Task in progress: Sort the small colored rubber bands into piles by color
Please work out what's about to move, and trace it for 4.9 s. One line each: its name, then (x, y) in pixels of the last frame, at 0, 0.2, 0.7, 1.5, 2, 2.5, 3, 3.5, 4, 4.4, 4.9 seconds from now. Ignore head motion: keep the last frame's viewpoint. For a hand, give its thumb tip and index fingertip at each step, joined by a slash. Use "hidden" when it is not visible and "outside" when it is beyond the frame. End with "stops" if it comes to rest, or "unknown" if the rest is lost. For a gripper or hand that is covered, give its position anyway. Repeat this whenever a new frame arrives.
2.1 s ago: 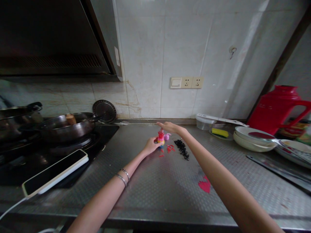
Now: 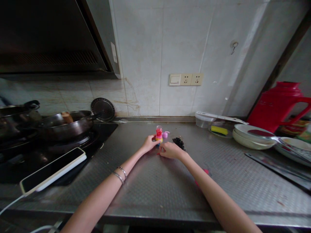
bunch of red rubber bands: hidden hidden hidden hidden (166, 149) (167, 148) (168, 149) (167, 147) (167, 147) (167, 146) (166, 126)
right hand: (162, 153)/(162, 152) (163, 153)/(163, 153) (165, 152)/(167, 152) (162, 149)/(163, 149) (168, 148)/(169, 148) (167, 156)/(167, 144) (168, 154)/(168, 152) (165, 151)/(169, 146) (166, 148)/(169, 148) (167, 147)/(170, 149) (166, 128)/(167, 132)

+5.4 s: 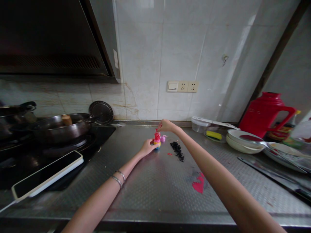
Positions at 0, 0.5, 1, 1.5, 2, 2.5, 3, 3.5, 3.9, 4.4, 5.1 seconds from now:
small red rubber band: (170, 154) (170, 154) (170, 154) (170, 154) (170, 154) (164, 138) (157, 129) hidden hidden hidden hidden
right hand: (158, 132)/(158, 131) (157, 124)/(160, 130) (151, 129)/(158, 135) (157, 129)/(161, 132) (171, 156)/(168, 150) (169, 143)/(165, 140) (162, 130)/(157, 129) (174, 139)/(169, 136) (185, 160)/(182, 156) (184, 159)/(183, 157) (180, 153)/(180, 151)

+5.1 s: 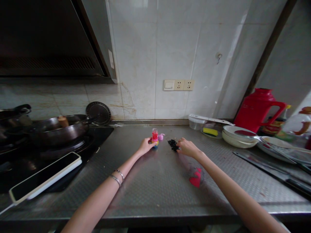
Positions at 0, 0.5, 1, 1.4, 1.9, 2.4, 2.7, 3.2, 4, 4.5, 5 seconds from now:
bunch of black rubber bands: (174, 146) (173, 145) (174, 144) (174, 142) (159, 127) (154, 129) (154, 130) stops
right hand: (178, 150)/(178, 149) (177, 148)/(177, 150) (178, 146)/(177, 147) (177, 142)/(176, 142) (162, 128)/(161, 128) (156, 129)/(156, 130) (156, 129)/(158, 133) (156, 127)/(154, 128) (150, 126)/(156, 133) (160, 122)/(160, 125) (166, 139)/(166, 141)

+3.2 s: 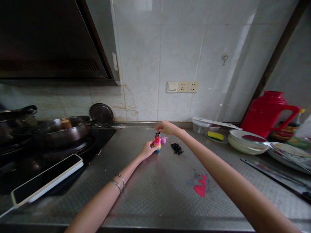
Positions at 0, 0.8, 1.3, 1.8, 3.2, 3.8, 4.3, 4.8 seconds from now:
single black rubber band: hidden hidden hidden hidden (152, 149) (152, 148) (152, 134) (158, 133)
left hand: (160, 147)/(160, 142) (159, 147)/(160, 142) (159, 147)/(160, 143) (160, 147)/(160, 142) (149, 148)/(150, 146) (151, 149)/(152, 149) (151, 134)/(151, 135) (157, 132)/(158, 132)
right hand: (159, 131)/(157, 131) (153, 129)/(159, 136) (163, 125)/(163, 128) (169, 143)/(169, 145) (171, 152)/(170, 153) (171, 152)/(170, 153) (173, 151)/(171, 151) (174, 151)/(172, 152)

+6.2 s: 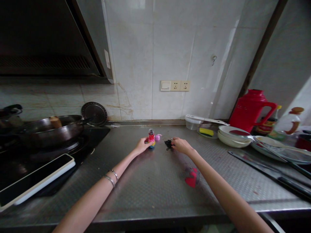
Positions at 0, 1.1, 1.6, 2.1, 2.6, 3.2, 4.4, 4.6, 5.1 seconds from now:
bunch of black rubber bands: (169, 144) (163, 126) (152, 129) (152, 131) stops
single black rubber band: hidden hidden hidden hidden (162, 167) (162, 167) (164, 168) (163, 167) (155, 130)
right hand: (173, 146)/(173, 147) (166, 127)/(166, 128) (154, 129)/(153, 130) (154, 132)/(155, 131) (152, 129)/(154, 128) (146, 125)/(152, 133) (167, 168)/(163, 169) (166, 166)/(163, 168) (158, 132)/(156, 132)

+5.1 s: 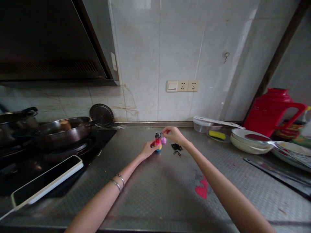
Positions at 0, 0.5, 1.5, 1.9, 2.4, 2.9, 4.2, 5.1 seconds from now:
bunch of black rubber bands: (177, 148) (177, 148) (177, 148) (177, 148) (175, 147) (176, 146) (157, 134) (158, 134)
right hand: (165, 135)/(162, 135) (159, 127)/(159, 134) (163, 130)/(163, 133) (178, 146)/(177, 142) (177, 146)/(177, 146) (180, 143)/(179, 144) (159, 133)/(158, 132) (155, 127)/(158, 132)

